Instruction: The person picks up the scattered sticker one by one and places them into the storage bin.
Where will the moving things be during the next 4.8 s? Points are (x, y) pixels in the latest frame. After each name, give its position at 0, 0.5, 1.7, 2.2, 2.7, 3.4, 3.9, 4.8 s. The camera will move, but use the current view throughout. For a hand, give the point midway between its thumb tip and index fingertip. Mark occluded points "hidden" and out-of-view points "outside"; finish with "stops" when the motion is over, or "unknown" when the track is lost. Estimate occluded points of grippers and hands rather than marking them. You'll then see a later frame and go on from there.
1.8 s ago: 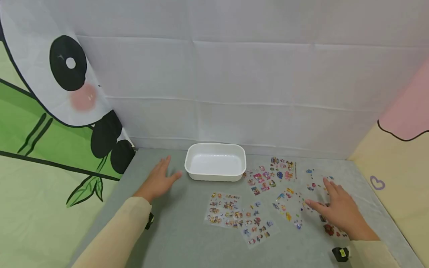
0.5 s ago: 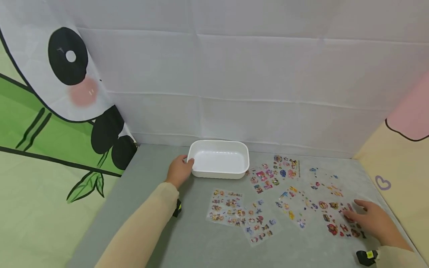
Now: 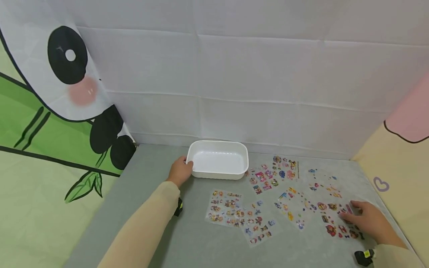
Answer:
clear sticker sheet with large red and brown cartoon characters: (340, 220) (340, 220) (340, 220) (339, 220) (339, 219) (341, 213) (338, 208) (327, 193)
right hand: (338, 208) (336, 209) (338, 209) (337, 209) (339, 210) (343, 205) (343, 197) (333, 182)

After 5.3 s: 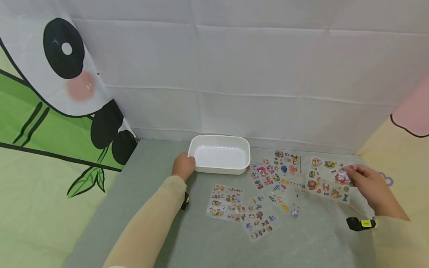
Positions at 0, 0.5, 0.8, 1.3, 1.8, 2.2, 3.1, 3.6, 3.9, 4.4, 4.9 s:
clear sticker sheet with large red and brown cartoon characters: (329, 180) (319, 171) (299, 166) (275, 158) (260, 155) (249, 151) (238, 154) (235, 158) (234, 158) (230, 159) (214, 157)
right hand: (336, 171) (325, 161) (308, 159) (285, 156) (268, 151) (257, 148) (239, 146) (238, 148) (237, 150) stops

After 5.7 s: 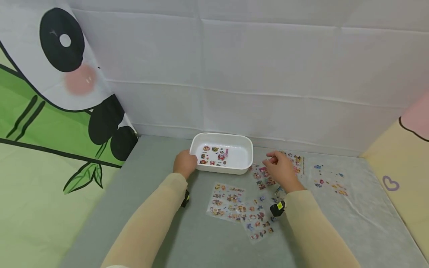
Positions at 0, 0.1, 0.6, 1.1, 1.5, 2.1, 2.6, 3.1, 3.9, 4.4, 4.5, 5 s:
clear sticker sheet with yellow and blue stickers: (279, 196) (279, 196) (279, 196) (279, 196) (279, 196) (279, 196) (279, 196) (279, 196) (308, 209) (307, 208) (308, 208) (306, 202)
right hand: (259, 158) (264, 161) (289, 179) (304, 190) (310, 195) (304, 198) (299, 197) (298, 197) (299, 197) (298, 199) (298, 199) (301, 195)

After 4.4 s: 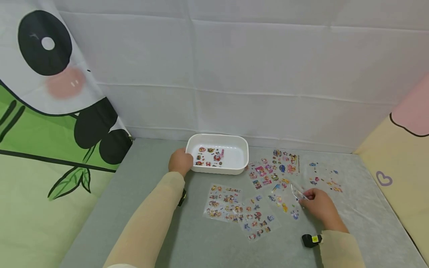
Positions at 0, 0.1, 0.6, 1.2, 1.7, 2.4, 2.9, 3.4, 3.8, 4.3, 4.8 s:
clear sticker sheet with yellow and blue stickers: (288, 199) (289, 199) (289, 198) (288, 197) (287, 195) (290, 188) (282, 183) (275, 174) (270, 166) (250, 159) hidden
right hand: (296, 198) (296, 198) (298, 194) (300, 190) (299, 189) (301, 184) (295, 176) (287, 169) (282, 160) (263, 155) unknown

